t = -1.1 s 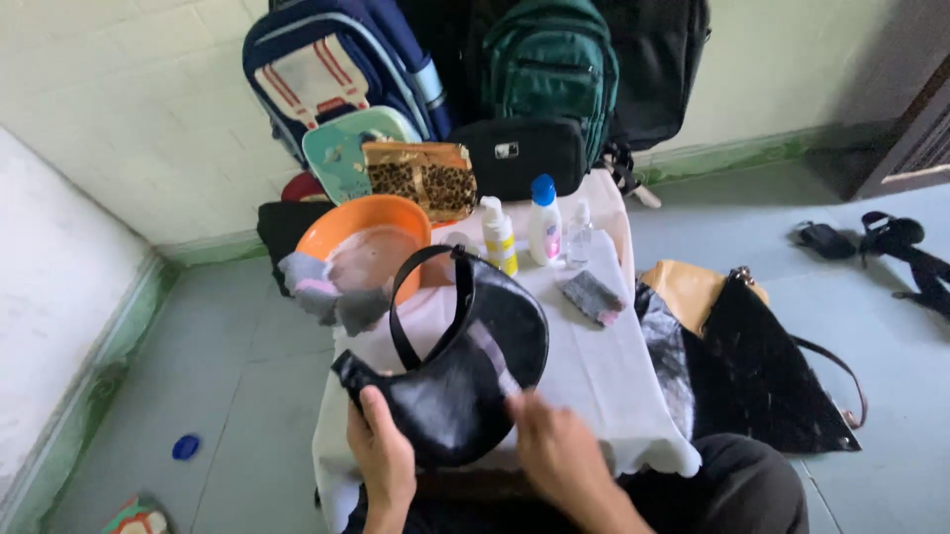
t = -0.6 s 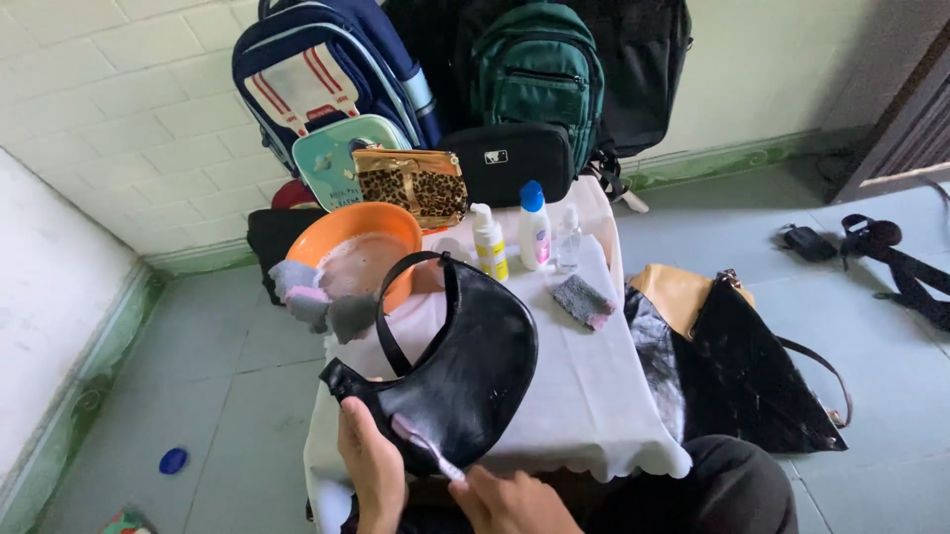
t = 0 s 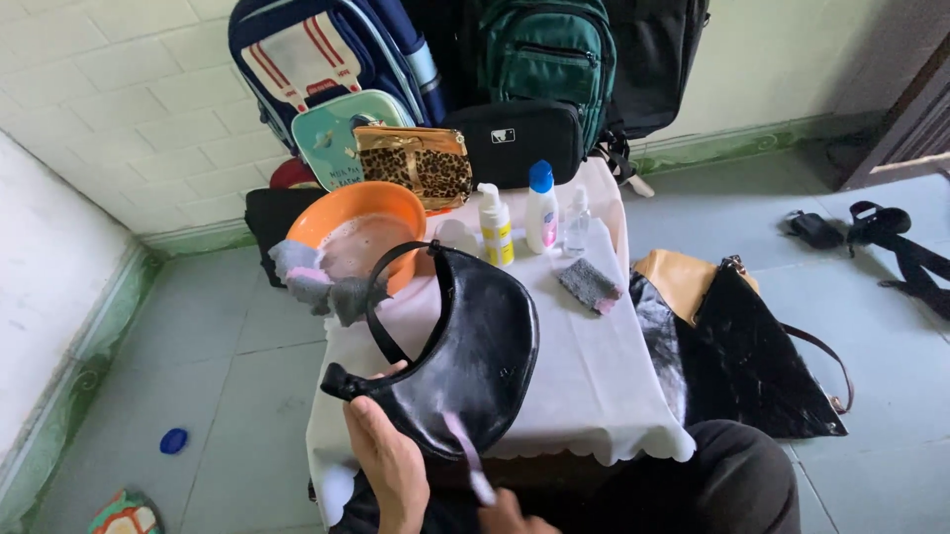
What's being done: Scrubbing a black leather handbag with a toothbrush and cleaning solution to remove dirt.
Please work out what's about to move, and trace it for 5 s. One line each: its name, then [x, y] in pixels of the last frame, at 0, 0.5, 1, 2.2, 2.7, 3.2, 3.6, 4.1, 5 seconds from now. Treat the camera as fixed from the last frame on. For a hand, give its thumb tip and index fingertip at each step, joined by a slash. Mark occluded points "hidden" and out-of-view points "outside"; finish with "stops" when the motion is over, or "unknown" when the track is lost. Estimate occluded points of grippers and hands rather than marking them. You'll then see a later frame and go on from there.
black leather crescent handbag: [457, 363] [458, 360] [443, 366] [443, 356] [445, 357] [407, 376] [399, 379] [413, 375] [419, 370]
pink and white toothbrush: hidden hidden [498, 441] [524, 403] [526, 404] [531, 398] [480, 471] [530, 401] [537, 396]
left hand: [356, 402]/[394, 376] [353, 418]/[390, 390] [330, 424]/[371, 405] [424, 429]/[381, 394] [454, 442]/[384, 393] [373, 453]/[331, 366] [348, 447]/[326, 354] [359, 448]/[340, 353] [349, 425]/[353, 321]

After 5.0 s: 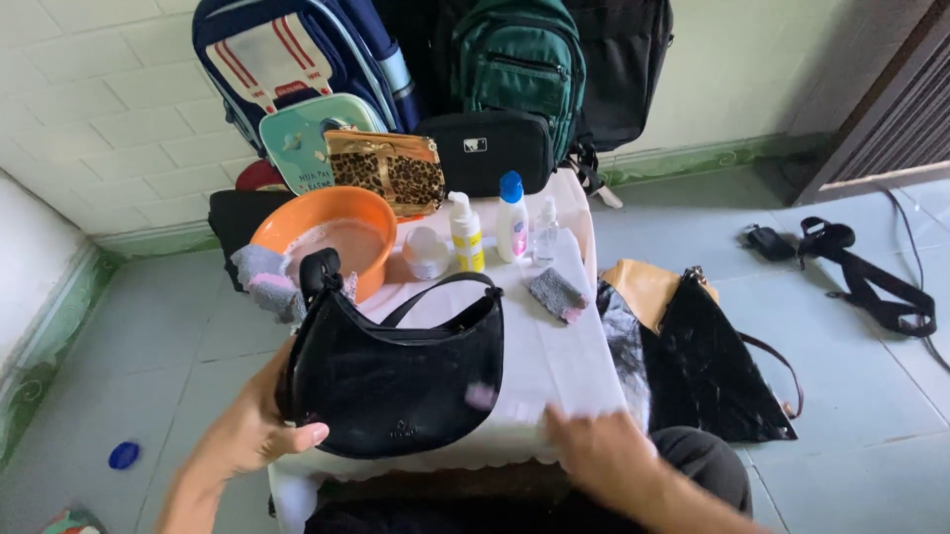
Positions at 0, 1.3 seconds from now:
black leather crescent handbag: [395, 383] [421, 375]
left hand: [322, 439]/[329, 332] [398, 455]/[362, 386]
right hand: [549, 433]/[562, 421] [519, 469]/[525, 460]

